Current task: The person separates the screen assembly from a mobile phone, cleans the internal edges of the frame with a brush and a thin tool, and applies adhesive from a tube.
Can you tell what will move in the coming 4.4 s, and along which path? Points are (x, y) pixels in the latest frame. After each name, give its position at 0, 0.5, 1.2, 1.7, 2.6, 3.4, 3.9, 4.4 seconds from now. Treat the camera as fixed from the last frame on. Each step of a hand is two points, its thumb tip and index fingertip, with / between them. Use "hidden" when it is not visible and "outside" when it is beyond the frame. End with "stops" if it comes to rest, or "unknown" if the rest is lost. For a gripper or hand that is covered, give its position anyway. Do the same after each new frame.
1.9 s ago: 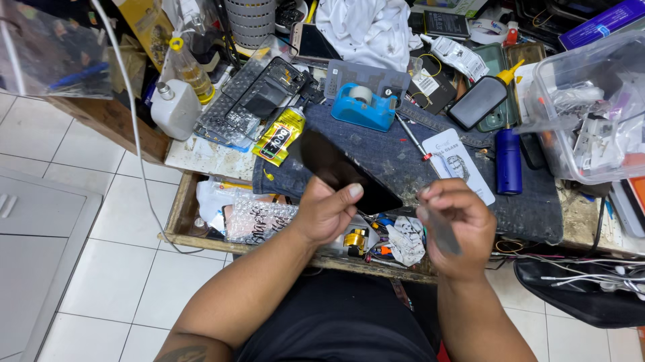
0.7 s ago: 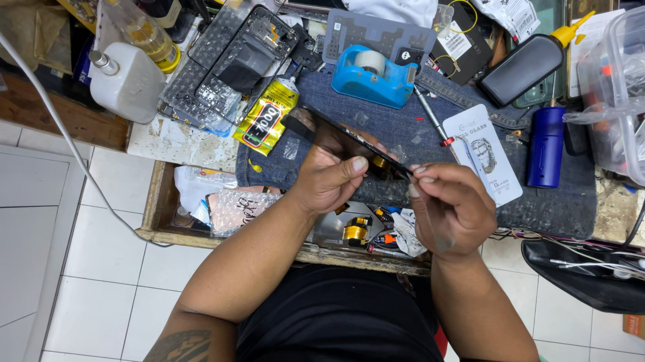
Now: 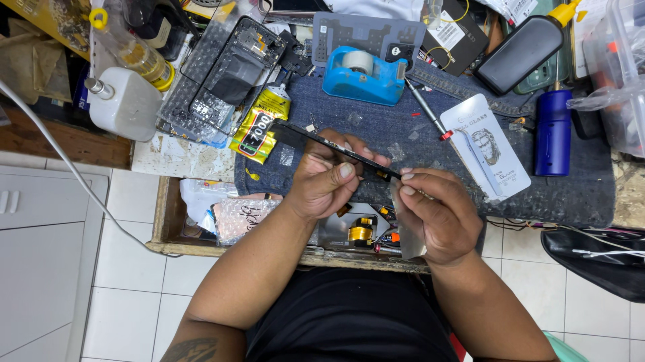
black phone screen panel: (335, 153) (338, 153) (335, 141) (332, 139) (334, 139) (332, 147) (330, 148) (338, 147)
phone body with silver frame: (339, 149) (342, 147) (340, 137) (338, 135) (339, 134) (336, 143) (335, 143) (342, 144)
thin metal pry blade: (407, 220) (404, 214) (407, 190) (406, 208) (422, 194) (423, 202) (429, 210) (432, 190)
left hand: (349, 171)/(347, 152) (353, 170)/(349, 150) (353, 161)/(357, 139) (354, 157)/(356, 141) (354, 158)/(358, 142) (358, 169)/(364, 150) (354, 173)/(359, 152) (365, 171)/(368, 149)
right hand: (391, 193)/(404, 190) (388, 183)/(403, 184) (402, 175)/(408, 167) (393, 174)/(401, 174) (397, 168)/(400, 165) (393, 171)/(397, 166) (389, 179)/(396, 172) (398, 174)/(400, 165)

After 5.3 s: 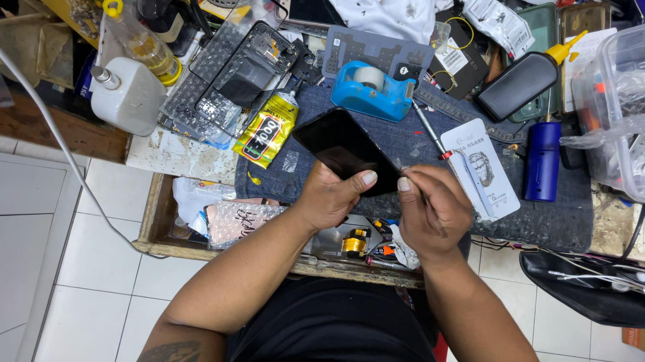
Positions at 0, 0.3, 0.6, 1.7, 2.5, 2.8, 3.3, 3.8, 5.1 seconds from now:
black phone screen panel: (347, 152) (353, 151) (353, 147) (353, 159) (387, 175) (390, 181) (384, 180) (376, 175) (388, 179)
phone body with silver frame: (350, 150) (356, 149) (355, 146) (360, 154) (390, 173) (393, 177) (386, 178) (378, 173) (388, 177)
thin metal pry blade: (431, 209) (437, 197) (439, 201) (420, 233) (462, 240) (459, 237) (449, 239) (443, 235) (447, 254)
left hand: (372, 176)/(368, 161) (377, 177)/(375, 160) (372, 171)/(372, 156) (360, 177)/(367, 150) (379, 164)/(389, 207) (380, 171)/(389, 214) (392, 211)/(412, 196) (402, 207)/(419, 196) (412, 192)/(419, 190)
right hand: (403, 176)/(407, 173) (406, 180)/(405, 175) (406, 175)/(406, 173) (405, 198)/(410, 193) (447, 210)/(458, 208) (449, 204)/(452, 203) (440, 209)/(444, 204) (432, 204)/(435, 199) (441, 219)/(451, 225)

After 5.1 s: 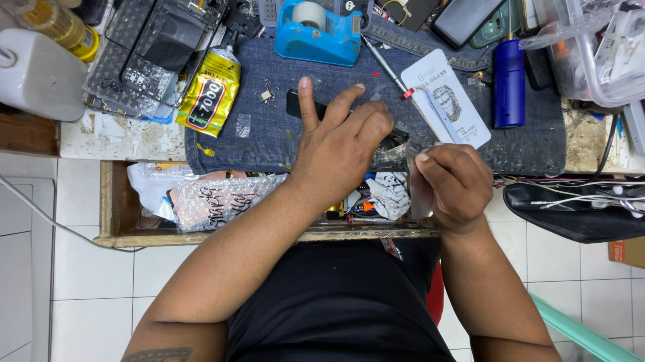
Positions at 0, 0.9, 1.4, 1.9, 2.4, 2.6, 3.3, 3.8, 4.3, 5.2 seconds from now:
black phone screen panel: (349, 121) (355, 121) (353, 120) (373, 134) (352, 128) (350, 127) (327, 120) (318, 113) (305, 108) (368, 121)
phone body with silver frame: (349, 119) (355, 120) (353, 119) (378, 132) (356, 125) (353, 124) (332, 112) (323, 108) (314, 97) (383, 102)
thin metal pry blade: (419, 188) (434, 180) (429, 176) (416, 162) (395, 156) (389, 156) (378, 133) (339, 120) (333, 105) (399, 94)
left hand: (376, 131)/(383, 127) (379, 134)/(382, 135) (379, 136)/(383, 137) (373, 152)/(375, 108) (351, 138)/(344, 87) (353, 136)/(345, 83) (332, 128)/(309, 67) (331, 127)/(302, 62) (319, 122)/(270, 47) (353, 107)/(375, 35)
right hand: (409, 153)/(419, 156) (422, 150)/(435, 153) (415, 148)/(424, 150) (398, 149)/(405, 141) (380, 141)/(384, 133) (374, 138)/(376, 132) (368, 129)/(369, 119) (337, 120)/(338, 112) (333, 109)/(336, 100) (381, 107)/(387, 104)

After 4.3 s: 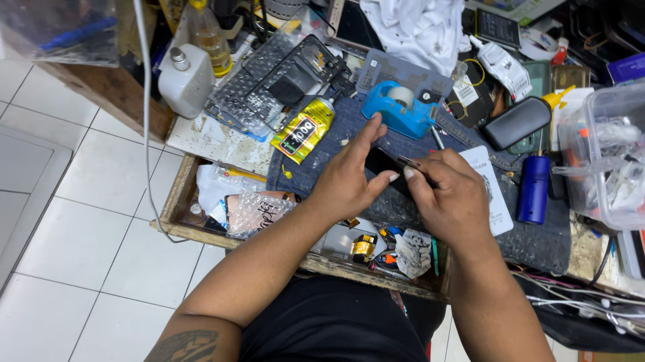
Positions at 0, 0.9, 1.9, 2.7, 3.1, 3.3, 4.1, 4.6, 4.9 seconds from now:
black phone screen panel: (385, 164) (462, 189) (455, 199) (458, 198) (483, 223) (482, 225) (485, 146) (465, 153) (467, 149)
phone body with silver frame: (395, 158) (477, 179) (467, 194) (467, 195) (499, 229) (503, 235) (482, 167) (482, 178) (482, 174)
thin metal pry blade: (415, 169) (504, 186) (563, 254) (513, 206) (614, 230) stops
left hand: (391, 177)/(374, 115) (448, 176)/(489, 137) (477, 213)/(479, 156) (480, 222)/(496, 144) (482, 256)/(530, 189) (479, 252)/(531, 196) (476, 156)/(488, 131) (473, 162)/(484, 148) (475, 159)/(482, 148)
right hand: (409, 171)/(413, 165) (457, 180)/(460, 179) (484, 221)/(496, 216) (494, 204)/(514, 179) (473, 272)/(514, 207) (471, 265)/(512, 206) (492, 190)/(518, 133) (493, 209)/(520, 144) (482, 176)/(497, 156)

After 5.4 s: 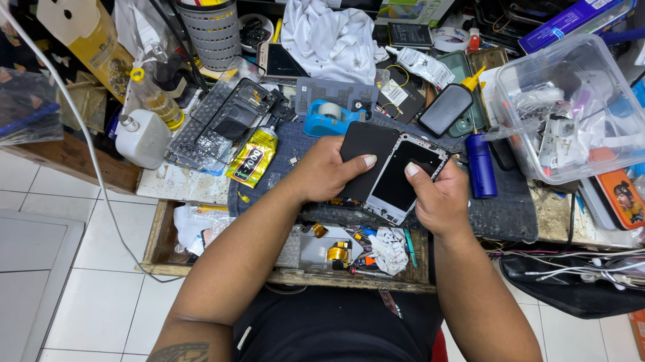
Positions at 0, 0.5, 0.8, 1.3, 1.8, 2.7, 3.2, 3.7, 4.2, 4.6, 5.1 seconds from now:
black phone screen panel: (363, 163) (356, 170) (354, 172) (346, 167) (334, 160) (380, 166) (384, 162) (386, 161) (389, 156) stops
phone body with silver frame: (406, 178) (399, 185) (398, 186) (400, 183) (407, 180) (495, 194) (480, 193) (481, 192) (480, 194) (475, 193) (474, 197)
left hand: (372, 161)/(377, 158) (364, 166)/(369, 164) (362, 166)/(368, 161) (353, 157)/(362, 154) (340, 150)/(346, 145) (386, 165)/(388, 139) (383, 158)/(390, 132) (383, 157)/(387, 132) (383, 154)/(387, 130) (382, 153)/(386, 129) (384, 152)/(387, 135)
right hand: (410, 167)/(409, 151) (403, 172)/(400, 155) (402, 170)/(399, 155) (407, 168)/(404, 153) (415, 166)/(416, 147) (506, 190)/(517, 165) (488, 188)/(498, 166) (489, 188)/(501, 166) (488, 191)/(499, 168) (484, 190)/(495, 168) (483, 193)/(493, 170)

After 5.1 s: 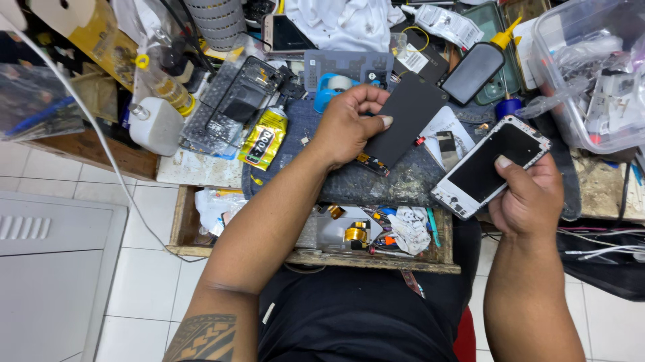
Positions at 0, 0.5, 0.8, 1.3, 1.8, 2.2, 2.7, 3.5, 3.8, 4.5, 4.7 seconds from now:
black phone screen panel: (401, 123) (354, 23) (364, 49) (366, 51) (347, 60) (347, 60) (347, 60) hidden hidden hidden hidden
phone body with silver frame: (490, 167) (487, 165) (476, 162) (458, 155) (414, 157) (343, 143) (342, 136) (343, 166) stops
blue needle-tip bottle: (509, 109) (509, 109) (509, 109) (509, 109) (509, 109) (509, 109) (502, 122) (421, 227) (421, 221) (417, 218) (430, 221)
left hand: (390, 121)/(393, 102) (342, 14)/outside (354, 40)/(362, 26) (353, 39)/(361, 26) (398, 163)/(403, 138) (339, 142)/(346, 126) (340, 137)/(348, 122) (342, 168)/(355, 156) stops
right hand: (500, 161)/(512, 136) (496, 160)/(509, 133) (485, 157)/(495, 132) (464, 149)/(473, 125) (418, 151)/(421, 125) (462, 139)/(467, 120) (502, 132)/(529, 118) (424, 241)/(425, 224) (421, 234)/(425, 216) (417, 232)/(423, 214) (427, 235)/(433, 215)

